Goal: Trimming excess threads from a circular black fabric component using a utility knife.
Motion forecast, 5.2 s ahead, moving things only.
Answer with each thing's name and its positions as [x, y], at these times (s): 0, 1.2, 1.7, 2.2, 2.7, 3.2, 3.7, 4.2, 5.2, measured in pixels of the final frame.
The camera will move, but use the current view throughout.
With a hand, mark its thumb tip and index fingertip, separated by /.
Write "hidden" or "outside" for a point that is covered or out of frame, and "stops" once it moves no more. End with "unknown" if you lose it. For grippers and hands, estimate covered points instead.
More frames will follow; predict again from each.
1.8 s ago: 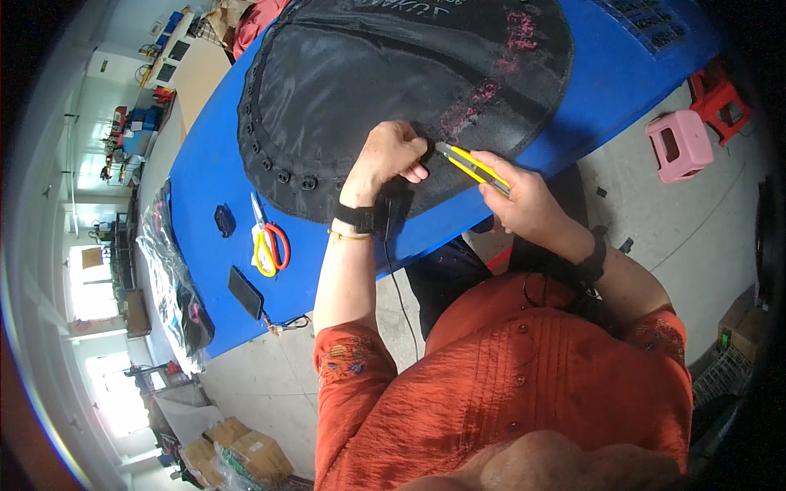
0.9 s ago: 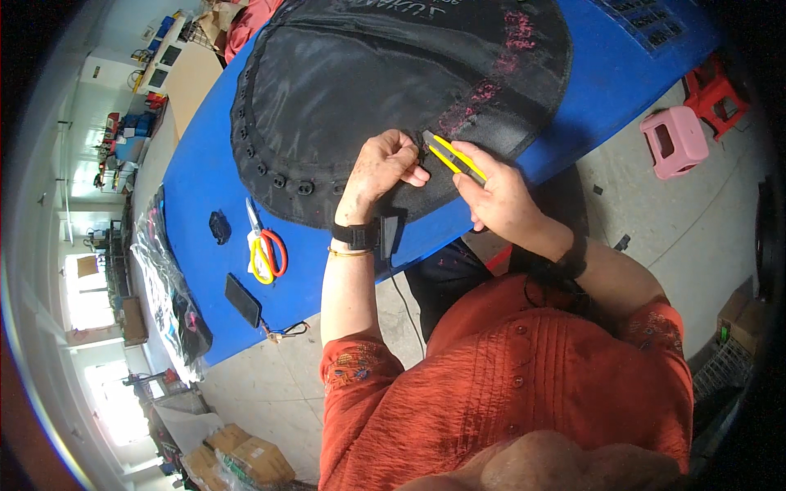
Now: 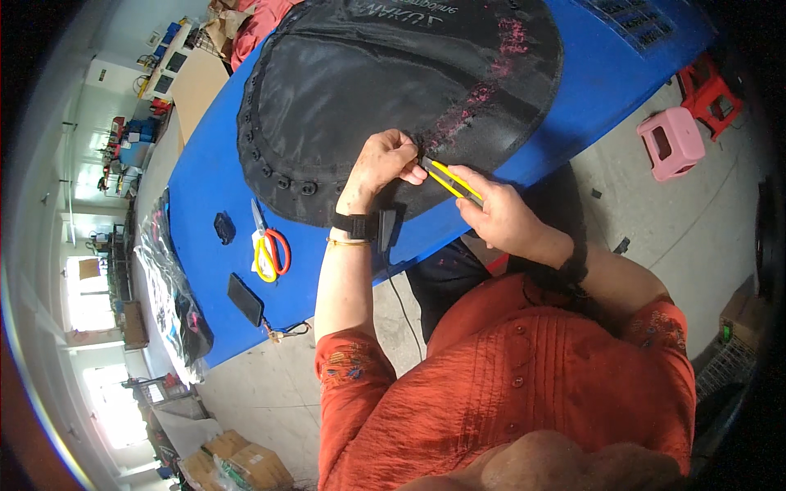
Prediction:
yellow utility knife: [452, 180] [454, 157] [450, 155] [450, 168] [455, 183] [456, 193] [460, 158] [443, 157] [478, 167]
right hand: [463, 204]/[455, 173] [458, 180]/[453, 151] [453, 177]/[447, 148] [455, 186]/[447, 156] [464, 206]/[454, 176] [469, 213]/[456, 185] [467, 182]/[461, 153] [450, 175]/[444, 143] [486, 186]/[474, 157]

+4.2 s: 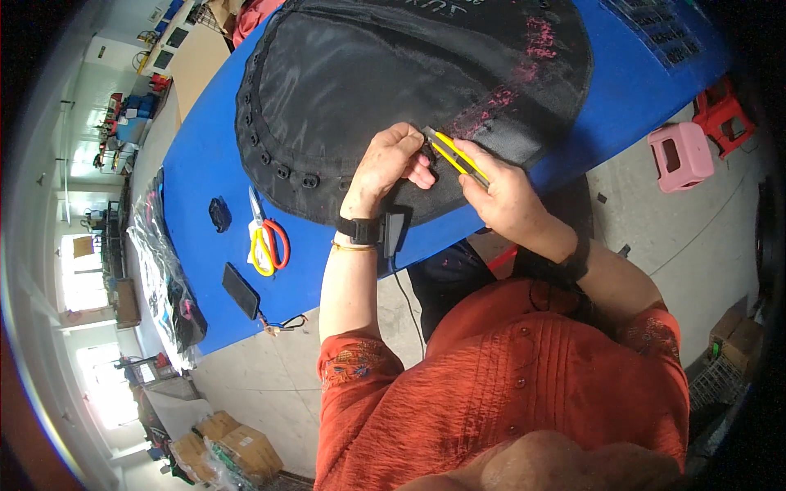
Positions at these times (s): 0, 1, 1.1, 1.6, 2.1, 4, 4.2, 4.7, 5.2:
yellow utility knife: [459, 158] [495, 171] [507, 157] [510, 139] [539, 104] [472, 58] [462, 54] [452, 54] [455, 59]
round black fabric mat: [410, 92] [415, 88] [414, 87] [416, 81] [424, 60] [419, 76] [425, 74] stops
left hand: [419, 135]/[423, 145] [415, 134]/[417, 144] [417, 136]/[417, 145] [418, 137]/[419, 142] [449, 96]/[447, 99] [430, 118]/[429, 123] [430, 116]/[426, 115] [430, 116]/[427, 118] [426, 118]/[424, 121]
right hand: [465, 178]/[461, 144] [502, 193]/[492, 160] [512, 181]/[503, 148] [512, 161]/[508, 130] [540, 126]/[536, 98] [482, 56]/[474, 56] [464, 61]/[450, 52] [448, 64]/[438, 57] [446, 81]/[439, 71]

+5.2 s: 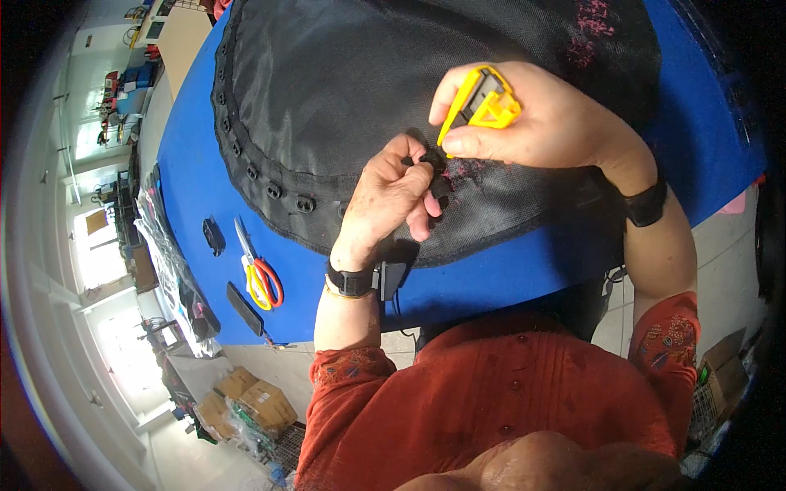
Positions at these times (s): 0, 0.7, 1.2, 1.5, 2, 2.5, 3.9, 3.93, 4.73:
yellow utility knife: [474, 106] [481, 106] [480, 108] [486, 126] [488, 132] [498, 119] [488, 113] stops
right hand: [454, 147]/[445, 125] [448, 143]/[443, 128] [449, 146]/[442, 125] [461, 156]/[458, 140] [471, 173]/[475, 139] [473, 155]/[463, 140] [461, 145]/[456, 134] [462, 146]/[456, 134] [459, 140]/[454, 130]

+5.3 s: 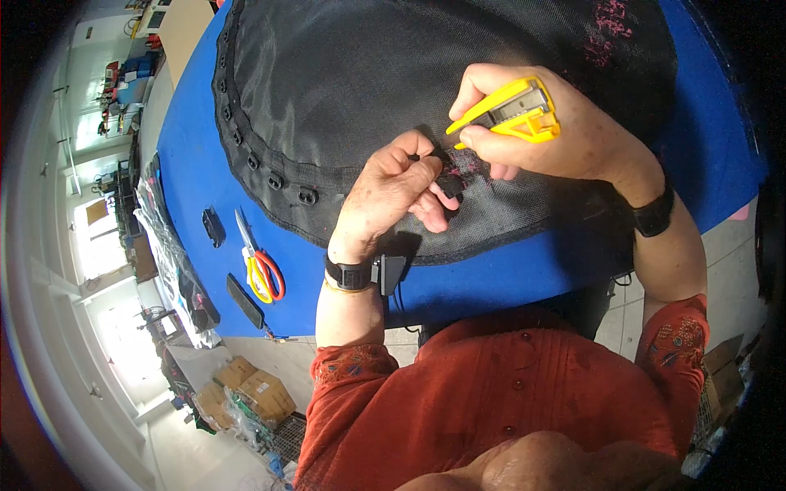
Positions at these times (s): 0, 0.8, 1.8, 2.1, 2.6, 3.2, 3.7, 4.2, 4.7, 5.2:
yellow utility knife: [505, 113] [502, 105] [512, 118] [515, 119] [509, 122] [508, 122] [516, 125] [510, 130] [510, 116] [508, 146]
left hand: [438, 160]/[438, 161] [437, 159]/[436, 162] [438, 160]/[437, 163] [437, 159]/[433, 162] [445, 164]/[435, 162] [444, 176]/[437, 162] stops
right hand: [474, 143]/[469, 129] [469, 136]/[464, 122] [481, 152]/[479, 135] [489, 158]/[481, 146] [481, 162]/[481, 146] [480, 158]/[475, 144] [489, 172]/[486, 155] [481, 170]/[477, 156] [480, 148]/[479, 136] [481, 180]/[484, 158]

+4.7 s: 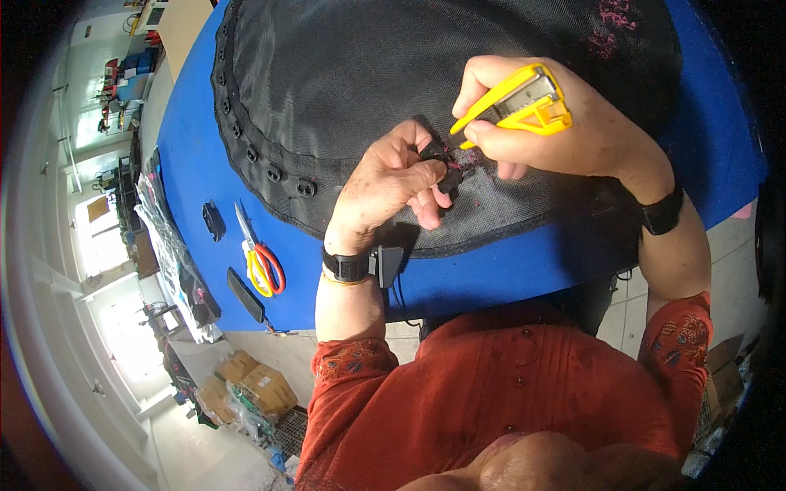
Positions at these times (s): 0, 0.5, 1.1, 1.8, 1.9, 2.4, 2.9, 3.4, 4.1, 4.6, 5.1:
yellow utility knife: [512, 106] [509, 136] [512, 123] [526, 100] [521, 93] [510, 101] [513, 109] [525, 99] [510, 138] [516, 67] [538, 35]
round black fabric mat: [443, 86] [443, 85] [443, 84] [445, 83] [444, 83] [444, 84] [444, 86] [446, 85] [447, 85] [428, 61] [395, 37]
left hand: [443, 167]/[432, 152] [441, 168]/[434, 153] [440, 164]/[431, 156] [440, 163]/[429, 152] [439, 160]/[428, 152] [438, 162]/[426, 153] [438, 167]/[425, 154] [440, 166]/[424, 151] [438, 164]/[422, 150] [445, 163]/[428, 151] [458, 147]/[447, 135]
right hand: [481, 138]/[480, 126] [482, 171]/[485, 148] [488, 165]/[484, 143] [495, 141]/[488, 127] [490, 127]/[480, 115] [478, 131]/[468, 117] [481, 142]/[475, 129] [493, 140]/[484, 127] [494, 170]/[486, 160] [483, 87]/[475, 78] [503, 48]/[500, 32]

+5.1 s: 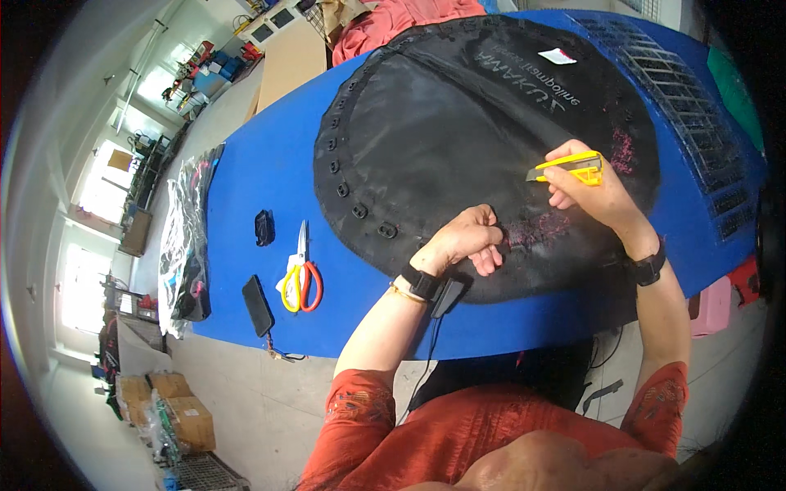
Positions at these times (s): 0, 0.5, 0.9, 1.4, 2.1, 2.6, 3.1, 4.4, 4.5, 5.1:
yellow utility knife: [569, 169] [615, 209] [614, 220] [612, 221] [609, 217] [594, 215] [577, 212] [610, 219] stops
round black fabric mat: [485, 153] [481, 156] [483, 165] [495, 159] [497, 167] [478, 183] [478, 177] [498, 177] [498, 177] [499, 166]
left hand: [500, 238]/[494, 229] [506, 222]/[494, 208] [502, 221]/[491, 217] [496, 220]/[483, 218] [493, 207]/[478, 207] [488, 208]/[473, 202] [485, 210]/[468, 208] [491, 212]/[478, 207] [491, 213]/[478, 208] [487, 210]/[471, 210]
right hand: [550, 173]/[549, 165] [607, 204]/[603, 195] [612, 212]/[605, 201] [606, 214]/[600, 202] [600, 212]/[593, 198] [599, 208]/[590, 208] [592, 204]/[583, 205] [604, 210]/[597, 200] stops

